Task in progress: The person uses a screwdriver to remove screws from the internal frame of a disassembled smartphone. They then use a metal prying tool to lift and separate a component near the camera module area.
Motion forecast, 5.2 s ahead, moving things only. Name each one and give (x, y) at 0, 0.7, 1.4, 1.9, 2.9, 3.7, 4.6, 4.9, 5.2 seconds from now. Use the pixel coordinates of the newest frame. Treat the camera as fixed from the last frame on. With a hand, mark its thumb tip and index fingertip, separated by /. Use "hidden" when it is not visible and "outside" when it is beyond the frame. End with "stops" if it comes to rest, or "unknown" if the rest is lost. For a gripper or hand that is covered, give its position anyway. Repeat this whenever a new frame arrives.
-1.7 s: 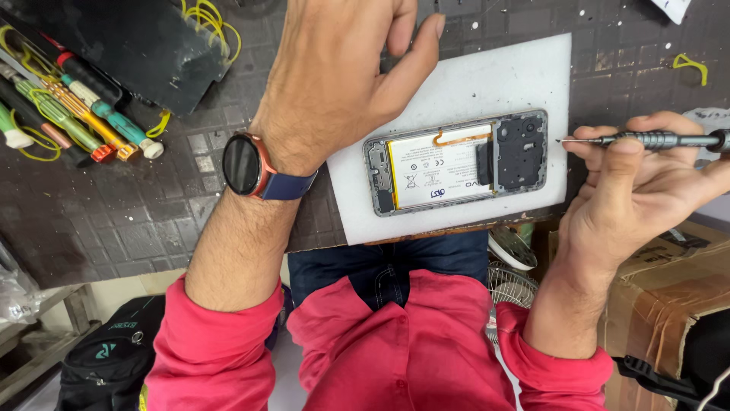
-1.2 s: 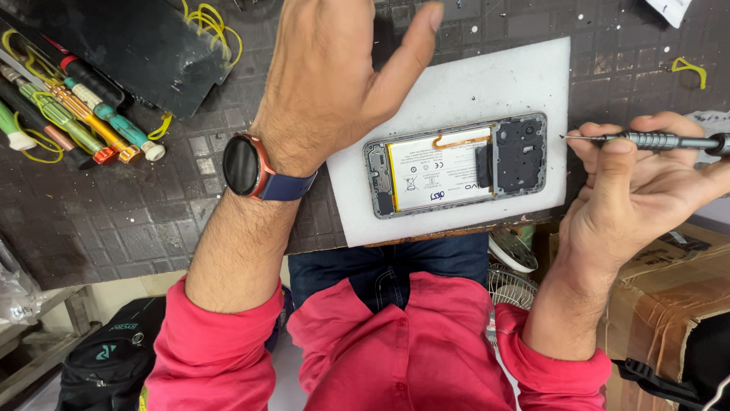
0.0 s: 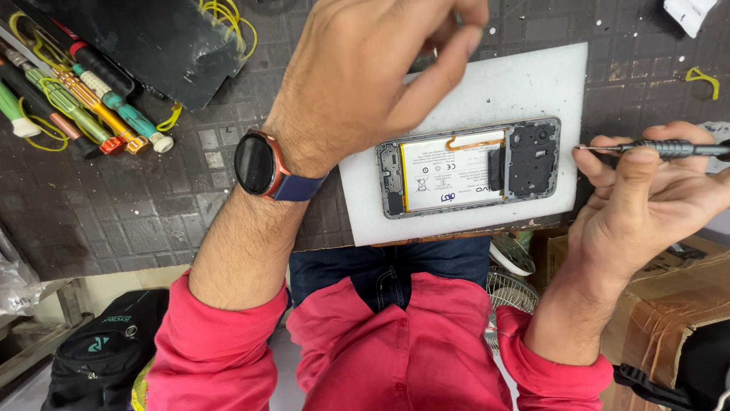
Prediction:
gray metal precision screwdriver: (673, 150) (685, 148) (632, 96) (679, 136) (632, 156) (624, 158) (593, 160) (603, 158) (614, 150)
left hand: (445, 43)/(456, 29) (489, 93)/(479, 81) (502, 138)/(492, 118) (502, 124)/(481, 108) (480, 106)/(453, 97) (477, 91)/(464, 77) (482, 91)/(466, 78) (484, 88)/(468, 78) (487, 87)/(466, 77)
right hand: (634, 151)/(716, 138) (650, 143)/(676, 137) (574, 96)/(593, 95) (639, 122)/(671, 115) (566, 165)/(715, 156) (561, 149)/(717, 162) (549, 161)/(666, 154) (560, 159)/(691, 148) (552, 153)/(706, 137)

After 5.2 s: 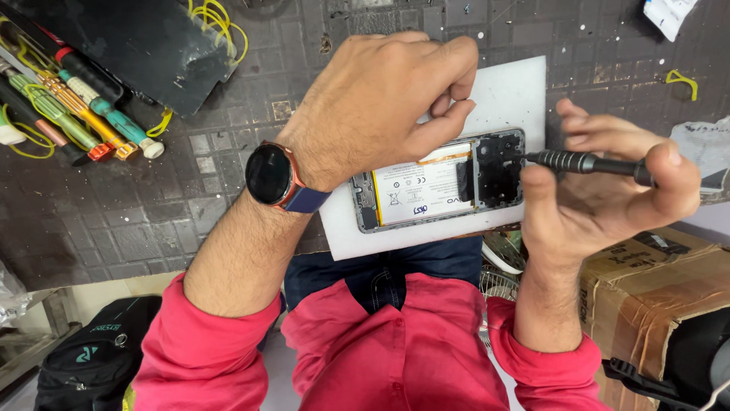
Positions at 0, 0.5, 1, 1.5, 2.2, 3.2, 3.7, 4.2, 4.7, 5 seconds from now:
gray metal precision screwdriver: (586, 163) (596, 163) (621, 156) (607, 162) (607, 154) (599, 175) (597, 175) (610, 175) (590, 183) (574, 186)
left hand: (464, 100)/(443, 91) (464, 97)/(444, 91) (474, 129)/(461, 115) (489, 169)/(475, 156) (414, 37)/(413, 25) (480, 149)/(472, 132) (480, 155)/(474, 138) (474, 167)/(488, 133) (477, 141)/(492, 118) (472, 140)/(491, 120)
right hand: (529, 164)/(670, 155) (546, 167)/(679, 171) (571, 163)/(720, 165) (558, 166)/(693, 164) (555, 167)/(688, 158) (552, 170)/(654, 190) (551, 171)/(652, 190) (564, 170)/(698, 192) (563, 183)/(713, 205) (540, 181)/(668, 201)

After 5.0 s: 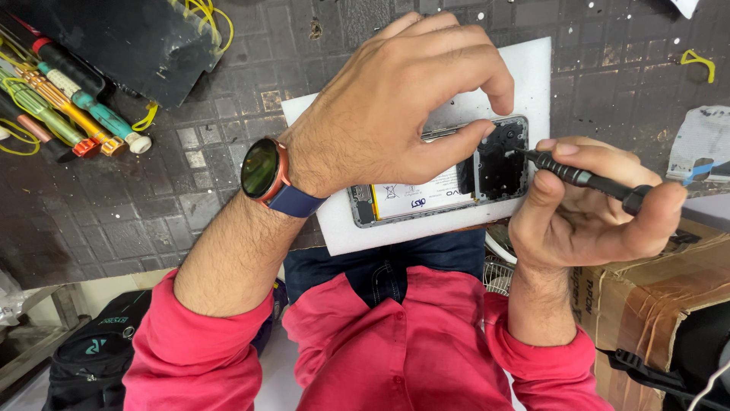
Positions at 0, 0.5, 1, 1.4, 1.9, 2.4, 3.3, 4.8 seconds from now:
gray metal precision screwdriver: (583, 178) (579, 159) (577, 156) (573, 157) (577, 153) (574, 154) (582, 153) (574, 162)
left hand: (472, 130)/(493, 108) (470, 121)/(476, 101) (465, 103)/(464, 85) (469, 96)/(468, 82) (469, 94)/(468, 83) (468, 92)/(466, 82) (468, 91)/(468, 79) (469, 90)/(473, 75)
right hand: (545, 172)/(687, 195) (605, 212)/(681, 177) (624, 211)/(643, 152) (622, 219)/(635, 156) (617, 208)/(640, 147) (604, 192)/(639, 154) (591, 177)/(643, 157) (554, 169)/(615, 170)

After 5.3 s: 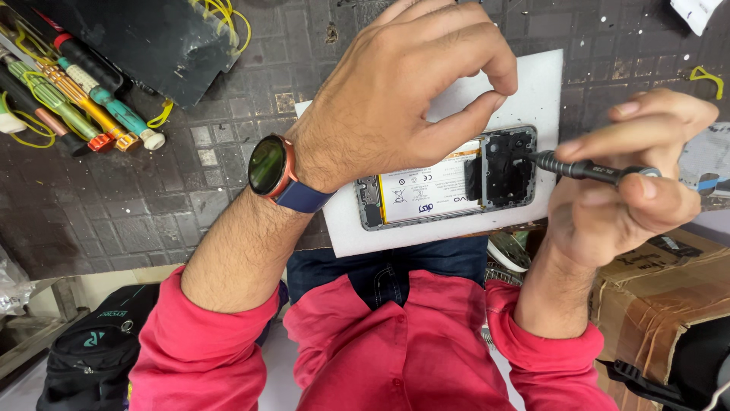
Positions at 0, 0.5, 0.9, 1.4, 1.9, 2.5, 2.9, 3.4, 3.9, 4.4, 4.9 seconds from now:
gray metal precision screwdriver: (585, 170) (590, 169) (585, 167) (588, 172) (589, 171) (587, 170) (590, 171) (611, 152) (618, 154) (614, 155) (613, 164)
right hand: (573, 201)/(621, 178) (547, 183)/(631, 178) (579, 213)/(608, 178) (587, 193)/(626, 185) (550, 199)/(622, 188) (559, 177)/(623, 176) (546, 179)/(628, 179) (595, 172)/(698, 154) (607, 167)/(696, 156) (601, 170)/(681, 161) (630, 187)/(660, 170)

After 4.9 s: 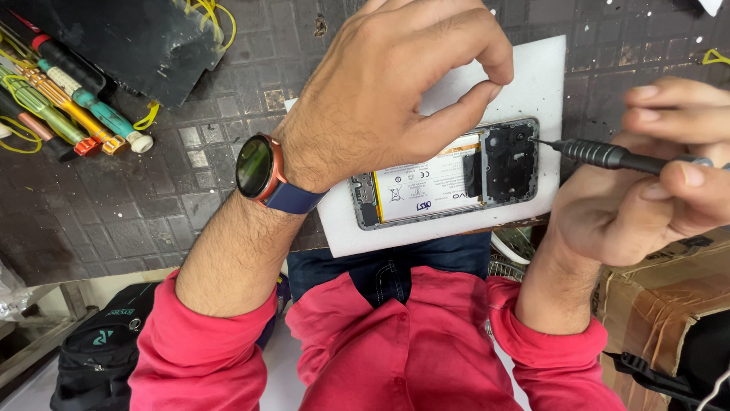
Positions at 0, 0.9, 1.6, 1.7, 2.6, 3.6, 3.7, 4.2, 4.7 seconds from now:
gray metal precision screwdriver: (615, 158) (604, 158) (611, 147) (604, 146) (609, 151) (616, 138) (619, 136) (649, 118) (628, 129)
right hand: (632, 182)/(665, 163) (580, 167)/(647, 163) (574, 155)/(669, 147) (591, 157)/(673, 147) (569, 161)/(668, 161) (589, 158)/(686, 135) (596, 159)/(700, 125) (621, 119)/(680, 114) (629, 139)/(714, 116)

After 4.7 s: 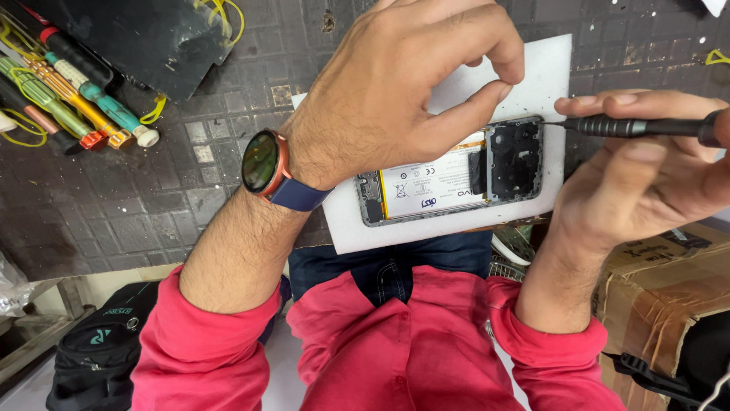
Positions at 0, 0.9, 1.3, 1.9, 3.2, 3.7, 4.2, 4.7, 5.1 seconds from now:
gray metal precision screwdriver: (634, 127) (617, 134) (666, 161) (629, 222) (607, 232) (605, 233) (609, 230) (622, 226) (618, 227)
right hand: (635, 137)/(721, 115) (583, 158)/(704, 139) (621, 155)/(715, 148) (594, 201)/(714, 223) (597, 250)/(641, 250) (600, 249)/(650, 256) (576, 231)/(640, 245) (588, 219)/(692, 242) (587, 216)/(712, 230)

